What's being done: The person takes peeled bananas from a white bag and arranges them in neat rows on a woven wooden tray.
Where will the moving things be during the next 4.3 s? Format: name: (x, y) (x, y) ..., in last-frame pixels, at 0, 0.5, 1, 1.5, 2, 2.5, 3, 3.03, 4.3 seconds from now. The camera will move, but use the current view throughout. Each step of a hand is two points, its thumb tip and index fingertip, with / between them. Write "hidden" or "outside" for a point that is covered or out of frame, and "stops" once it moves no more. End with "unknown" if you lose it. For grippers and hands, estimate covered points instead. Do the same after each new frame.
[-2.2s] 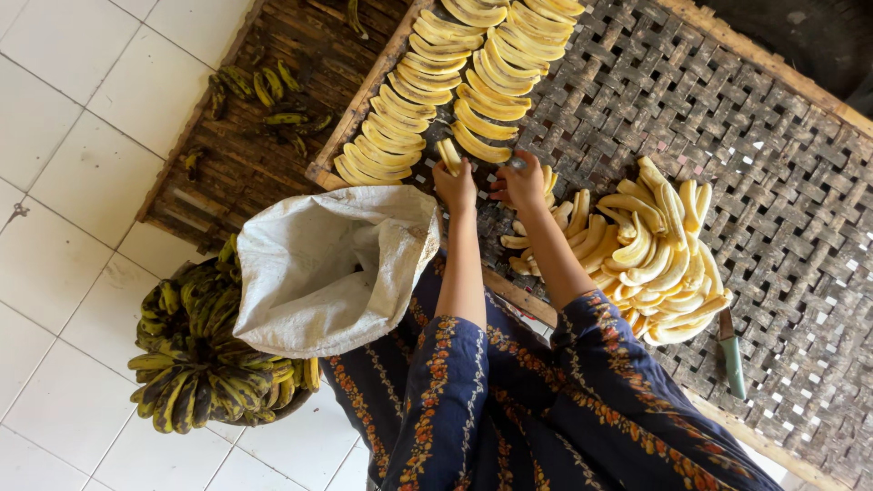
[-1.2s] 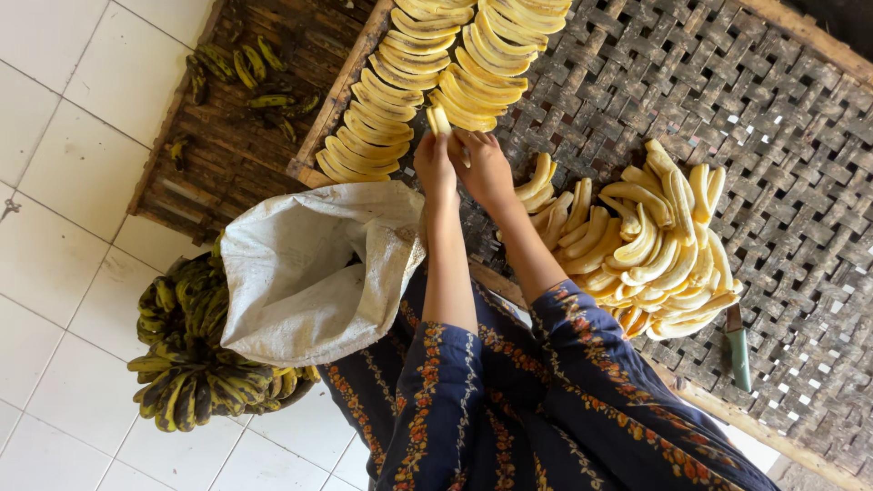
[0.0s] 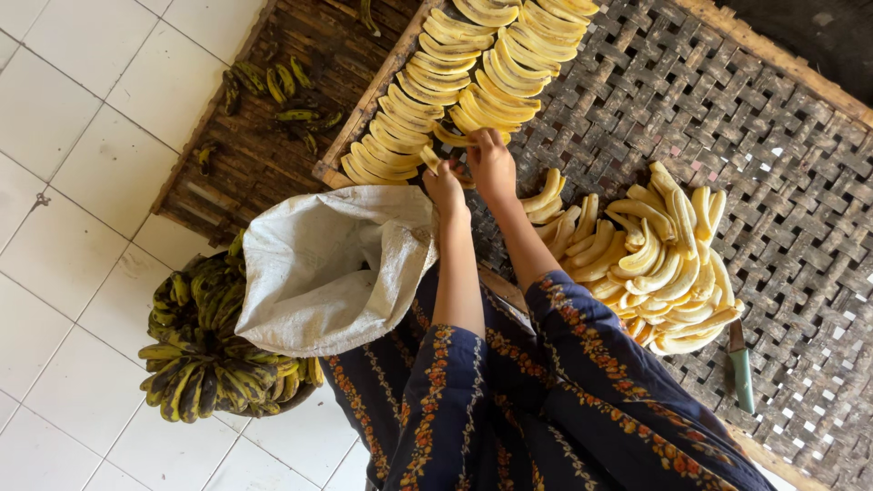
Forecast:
peeled banana slices: (431, 160) (440, 140) (451, 143) (459, 147) stops
peeled banana slices: (544, 192) (544, 192) (544, 192) (530, 192) (482, 156) (399, 167) (427, 158) (427, 157) (455, 171)
left hand: (443, 161)/(443, 159) (450, 148)/(455, 150) (452, 145)/(442, 140) (457, 139)/(447, 142) (488, 155)/(491, 152) (411, 164)/(408, 161) (449, 165)/(435, 166) stops
right hand: (471, 147)/(471, 138) (477, 156)/(483, 150) (480, 152)/(484, 149) (528, 207)/(530, 182) (495, 151)/(493, 155) (478, 164)/(476, 158) (487, 173)/(485, 162) (485, 172)/(484, 162) (549, 215)/(557, 195)

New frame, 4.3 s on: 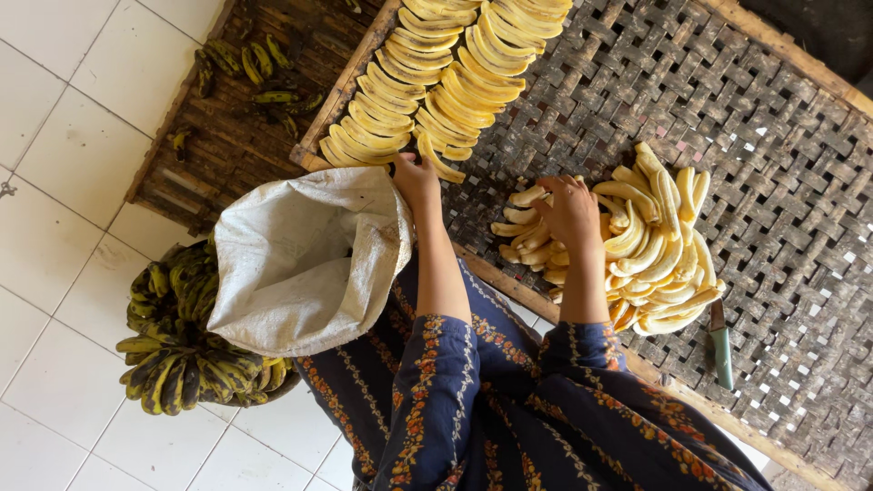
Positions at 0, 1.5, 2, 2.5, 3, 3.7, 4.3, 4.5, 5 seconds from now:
white woven sack: (311, 259) (275, 277) (291, 263) stops
peeled banana slice: hidden (531, 188) (522, 190) (421, 177) (429, 177) (425, 178) hidden hidden hidden
small banana slice: hidden hidden hidden hidden (502, 237) (489, 222) (435, 190) (419, 180) (405, 165)
left hand: (426, 153)/(413, 156) (342, 210)/(342, 210) (467, 204)/(462, 202) (414, 189)/(406, 186) (429, 200)/(420, 170) (405, 196)/(405, 181) (443, 194)/(435, 181) (429, 184)/(412, 173) (417, 172)/(405, 172)
right hand: (532, 203)/(539, 183) (519, 214)/(520, 208) (517, 186)/(515, 170) (435, 192)/(438, 177) (506, 257)/(520, 241) (489, 230)/(495, 217) (454, 195)/(444, 180) (456, 205)/(447, 187) (519, 200)/(523, 183)

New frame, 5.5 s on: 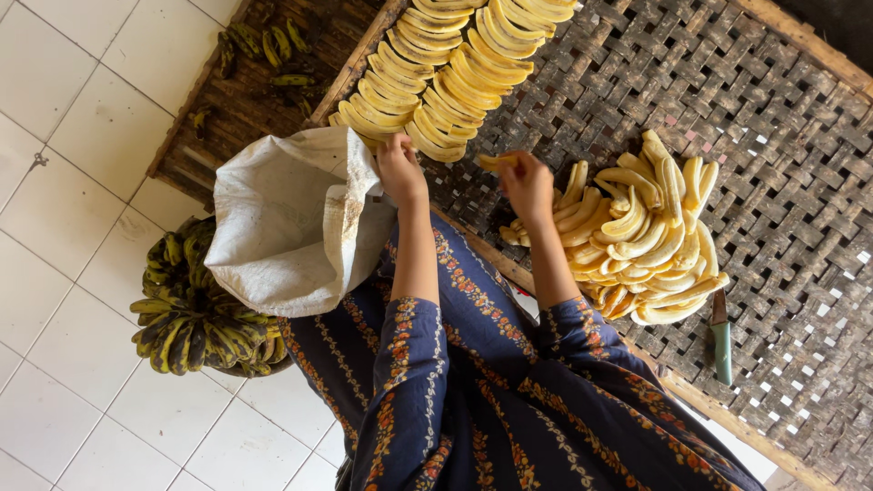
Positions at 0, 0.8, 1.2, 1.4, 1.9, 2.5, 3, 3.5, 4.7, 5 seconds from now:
short banana slice: (495, 162) (441, 169) (448, 170) (450, 170) (445, 167) (432, 154) (440, 160) (441, 162) hidden hidden
left hand: (407, 153)/(405, 145) (427, 155)/(403, 148) (418, 153)/(402, 148) (408, 146)/(401, 145) (423, 149)/(409, 146) (395, 137)/(389, 139) (429, 161)/(422, 165) (419, 162)/(409, 159) (405, 174)/(396, 169) (415, 168)/(406, 160)
right hand: (504, 163)/(503, 155) (447, 170)/(452, 167) (454, 175)/(456, 165) (461, 174)/(460, 165) (459, 172)/(456, 166) (426, 154)/(432, 157) (443, 165)/(445, 158) (450, 166)/(454, 158) (401, 154)/(406, 148) (459, 161)/(457, 147)

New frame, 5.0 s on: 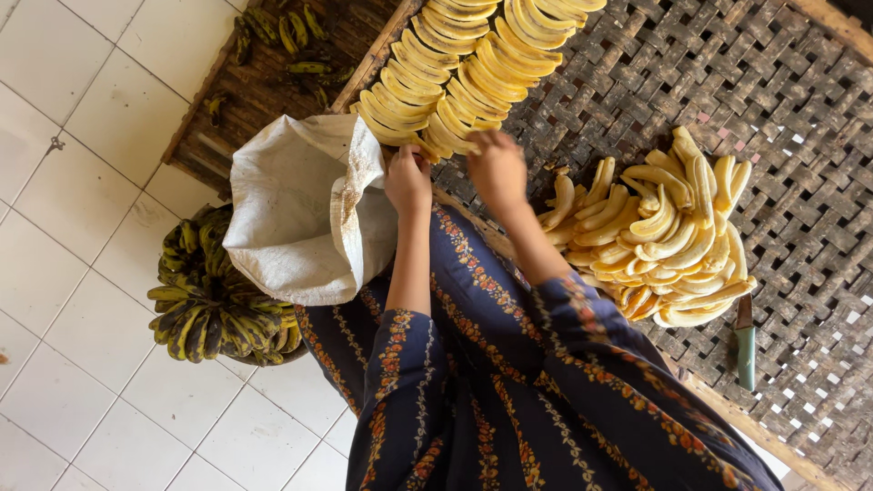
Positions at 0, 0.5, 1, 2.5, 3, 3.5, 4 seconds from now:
thin banana slice: hidden hidden hidden (521, 218) (430, 172) stops
left hand: (426, 162)/(417, 153) (411, 170)/(401, 161) (420, 176)/(416, 159) (393, 187)/(385, 178) (405, 185)/(395, 171) (413, 188)/(407, 171) (421, 186)/(422, 174)
right hand: (472, 156)/(471, 141) (555, 222)/(549, 206) (482, 186)/(480, 167) (527, 225)/(536, 217) (442, 172)/(439, 166) (488, 202)/(487, 181) (510, 211)/(512, 195)

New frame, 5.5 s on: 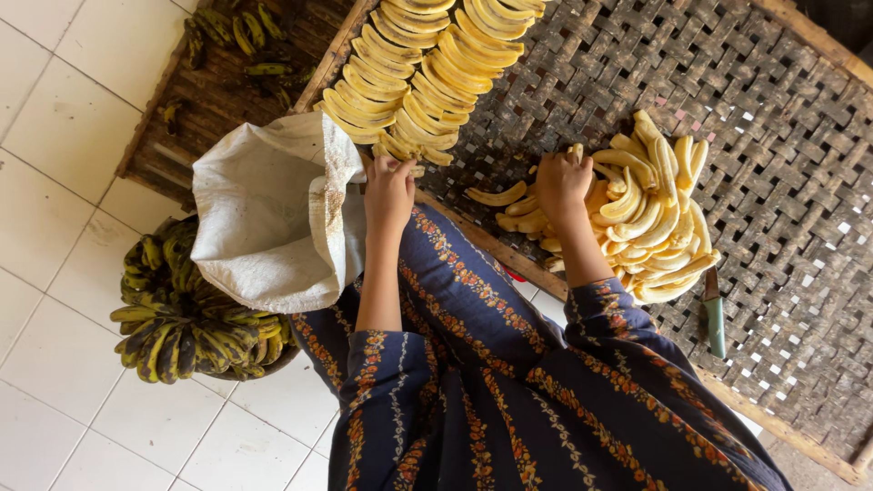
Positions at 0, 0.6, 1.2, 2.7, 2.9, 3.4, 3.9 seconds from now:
peeled banana piece: (576, 153) (497, 160) (424, 159) hidden hidden hidden hidden
peeled banana slice: hidden hidden hidden (567, 84) outside hidden hidden
left hand: (410, 176)/(412, 161) (411, 179)/(413, 161) (412, 175)/(410, 155) (457, 205)/(466, 192) (474, 101)/(487, 90) (458, 54)/(450, 27) (455, 65)/(443, 37)
right hand: (548, 174)/(553, 164) (507, 157)/(505, 153) (436, 158)/(445, 147) (570, 65)/(562, 65) (604, 14)/outside outside outside

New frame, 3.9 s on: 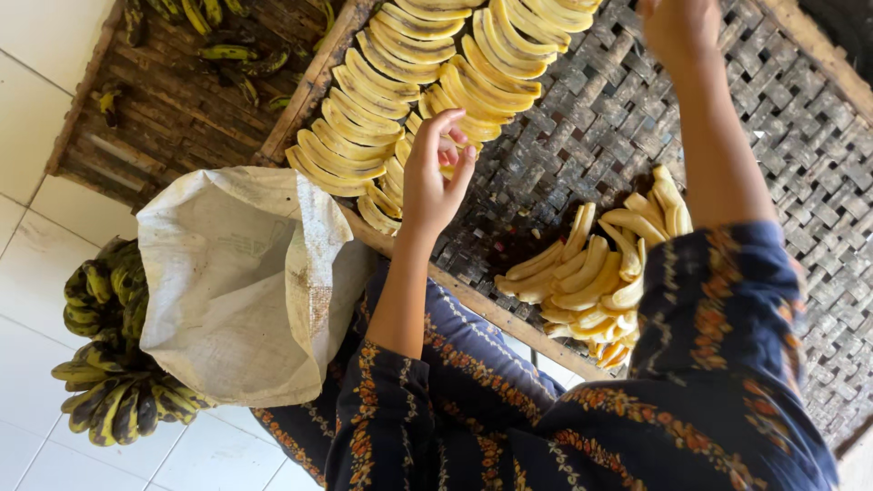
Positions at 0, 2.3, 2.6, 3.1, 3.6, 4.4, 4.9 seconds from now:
peeled banana slice: hidden (591, 169) (538, 133) (542, 125) hidden hidden hidden
left hand: (474, 150)/(462, 116) (576, 180)/(575, 171) (541, 150)/(531, 143) (537, 154)/(536, 136) (556, 153)/(552, 132) (563, 159)/(556, 137) (550, 162)/(546, 143)

